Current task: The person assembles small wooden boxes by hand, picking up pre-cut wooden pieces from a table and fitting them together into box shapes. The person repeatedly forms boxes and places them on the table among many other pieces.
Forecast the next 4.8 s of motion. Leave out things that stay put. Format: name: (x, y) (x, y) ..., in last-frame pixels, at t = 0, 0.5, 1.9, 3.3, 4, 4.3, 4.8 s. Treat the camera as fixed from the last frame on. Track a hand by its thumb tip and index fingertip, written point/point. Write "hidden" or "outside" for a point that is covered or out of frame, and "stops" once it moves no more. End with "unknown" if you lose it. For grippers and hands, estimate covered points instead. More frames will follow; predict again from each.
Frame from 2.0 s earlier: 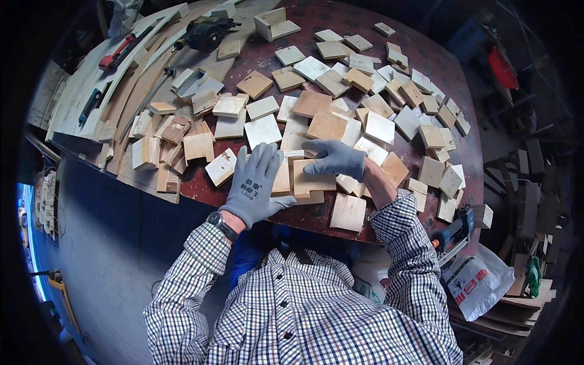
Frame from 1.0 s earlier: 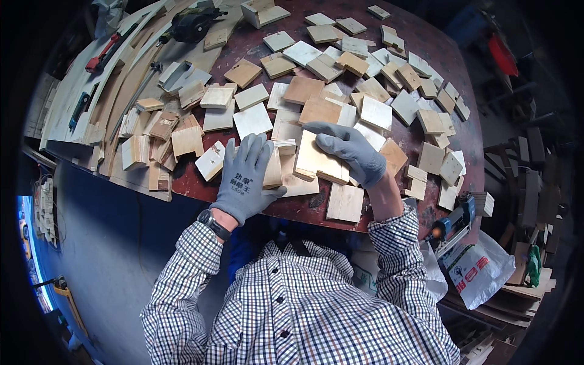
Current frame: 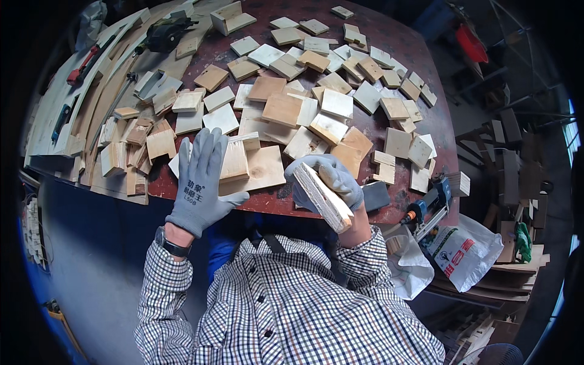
tan wooden block with a corner notch: (323, 197) (300, 196) (344, 162) stops
pale square plywood block: (232, 161) (232, 161) (232, 161) (224, 156) (225, 154) (168, 152) (172, 216)
plywood block with a clipped corner: hidden hidden hidden (231, 164) (233, 161) (147, 155) (190, 213)
left hand: (245, 196)/(224, 135) (240, 199)/(208, 145) (224, 196)/(197, 160) (224, 166)/(223, 146) (220, 173)/(222, 139) (166, 167)/(153, 156) (163, 230)/(176, 213)
right hand: (332, 174)/(287, 173) (304, 170)/(280, 165) (286, 168)/(288, 144) (245, 179)/(254, 162) (246, 180)/(253, 157) (245, 182)/(253, 158) (250, 183)/(261, 154)

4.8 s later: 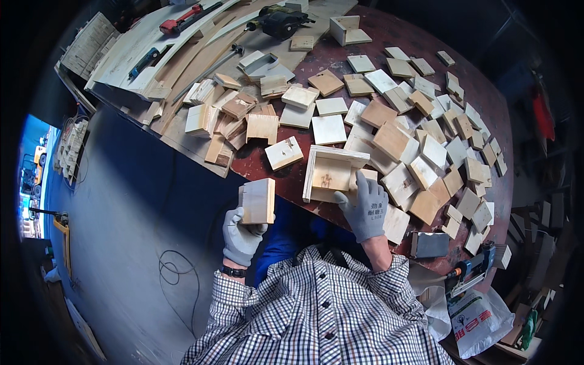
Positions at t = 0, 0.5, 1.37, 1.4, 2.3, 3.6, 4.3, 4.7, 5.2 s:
pale square plywood block: (256, 201) (322, 221) (358, 243) (355, 246) (356, 248) (392, 225) stops
plywood block with a clipped corner: (271, 203) (299, 224) (345, 239) (342, 241) (344, 241) (381, 223) hidden hidden hidden
left hand: (237, 209)/(254, 197) (318, 240)/(302, 200) (340, 267)/(345, 206) (337, 263)/(347, 209) (359, 249)/(363, 215) (311, 193)/(319, 143) (310, 188)/(319, 148) (314, 194)/(321, 150) (308, 195)/(315, 150)
right hand: (340, 197)/(361, 174) (327, 236)/(333, 209) (335, 268)/(369, 213) (333, 269)/(367, 215) (341, 265)/(367, 220) (386, 237)/(400, 207) (323, 191)/(345, 177) (325, 198)/(341, 186) (332, 201)/(338, 190)

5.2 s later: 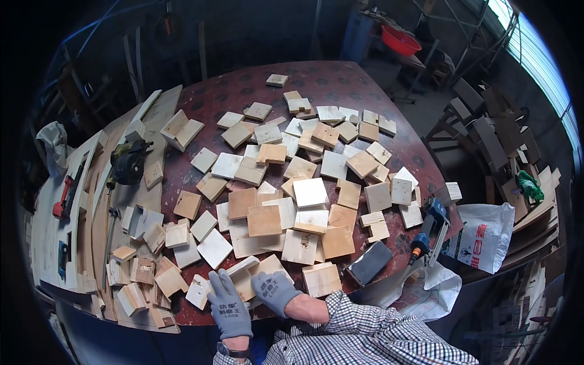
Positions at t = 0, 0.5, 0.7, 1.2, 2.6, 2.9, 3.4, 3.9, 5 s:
tan wooden block with a small edge slot: (298, 105) (298, 105) (298, 105) (298, 105) (302, 103) (309, 97) (356, 262) (349, 268) (345, 273)
left hand: (242, 305)/(217, 273) (239, 302)/(215, 273) (233, 297)/(216, 271) (233, 296)/(217, 270) (246, 308)/(234, 286) (244, 309)/(228, 280) (237, 304)/(217, 265) stops
right hand: (264, 295)/(261, 284) (258, 290)/(258, 283) (257, 290)/(257, 282) (258, 292)/(257, 282) (298, 105)/(310, 100) (330, 90)/(324, 96) (377, 265)/(369, 260) (365, 271)/(361, 268) (358, 282)/(361, 267)

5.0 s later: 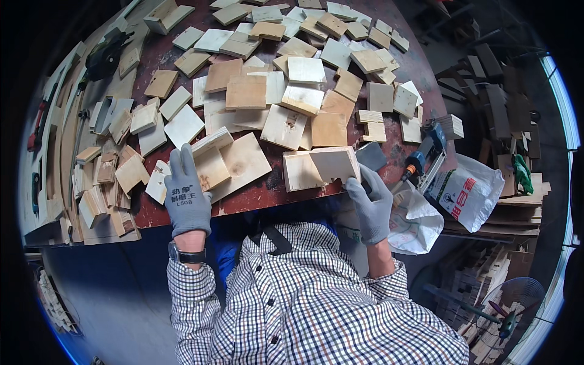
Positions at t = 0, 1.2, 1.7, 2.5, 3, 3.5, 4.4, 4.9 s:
pale square plywood block: (303, 171) (303, 171) (303, 171) (303, 171) (303, 173) (304, 176) (211, 169) (207, 168)
tan wooden block with a small edge slot: (336, 165) (211, 246) (221, 217) (206, 245) (199, 252) (199, 256) (199, 265) (198, 201)
left hand: (203, 197)/(183, 146) (206, 250)/(192, 219) (228, 243)/(184, 198) (231, 257)/(187, 224) (226, 262)/(183, 236) unknown
right hand: (350, 181)/(354, 165) (230, 245)/(227, 213) (232, 221)/(240, 219) (320, 184)/(310, 142) (323, 184)/(309, 147) (323, 187)/(307, 152) (234, 184)/(204, 138) (314, 196)/(305, 151)

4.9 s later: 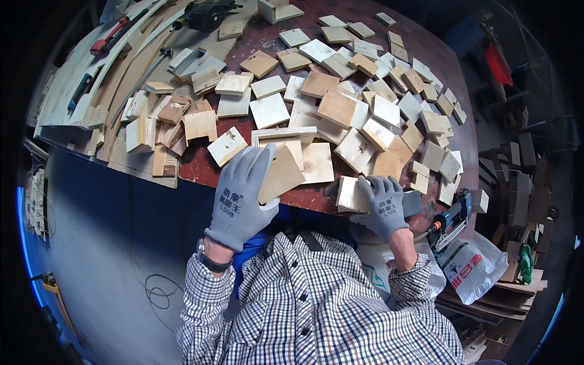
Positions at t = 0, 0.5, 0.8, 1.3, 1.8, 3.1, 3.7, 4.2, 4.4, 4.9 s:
plywood block with a clipped corner: (352, 194) (352, 194) (352, 194) (352, 194) (350, 195) (354, 222) (358, 232) (361, 247) stops
tan wooden block with a small edge slot: (277, 174) (279, 152) (276, 154) (276, 152) (278, 150) (310, 215) (292, 228) (285, 248) (285, 248) (277, 247)
left hand: (273, 198)/(269, 148) (267, 174)/(263, 124) (271, 175)/(253, 139) (264, 171)/(263, 131) (270, 172)/(281, 136) (292, 237)/(324, 199) (315, 253)/(330, 243) (303, 263)/(301, 258) (291, 256)/(302, 257) (286, 257)/(281, 251)
right hand: (354, 218)/(363, 176) (300, 172)/(311, 145) (289, 175)/(303, 151) (289, 176)/(305, 167) (343, 215)/(355, 177) (348, 245)/(357, 200) (346, 246)/(341, 244) (345, 257)/(341, 260) (348, 253)/(340, 263) (334, 258)/(347, 255)

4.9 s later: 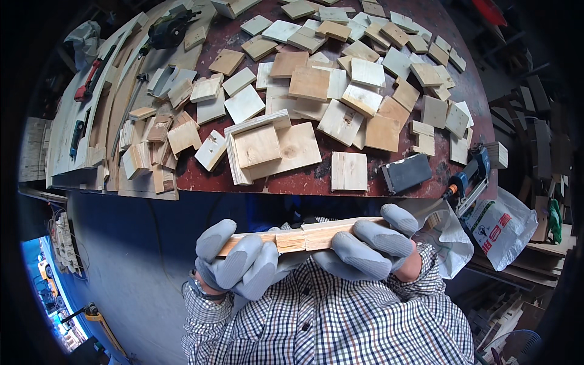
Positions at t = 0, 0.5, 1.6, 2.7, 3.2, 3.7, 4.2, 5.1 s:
plywood block with a clipped corner: (339, 232) (338, 233) (333, 231) (335, 236) (337, 251) (337, 241) (383, 171) (363, 164)
tan wooden block with a small edge slot: (264, 242) (263, 243) (263, 239) (264, 243) (260, 260) (253, 262) (299, 203) (311, 224)
left hand: (279, 250)/(263, 247) (272, 251)/(261, 245) (286, 253)/(275, 252) (280, 255)/(278, 251) (282, 272)/(262, 268) (260, 278)/(241, 272) (299, 233)/(298, 177) (318, 241)/(321, 188)
right hand: (319, 248)/(323, 246) (318, 249)/(324, 247) (319, 244)/(314, 247) (314, 248)/(326, 242) (399, 250)/(391, 265) (345, 227)/(387, 211) (401, 184)/(376, 142) (363, 175)/(356, 147)

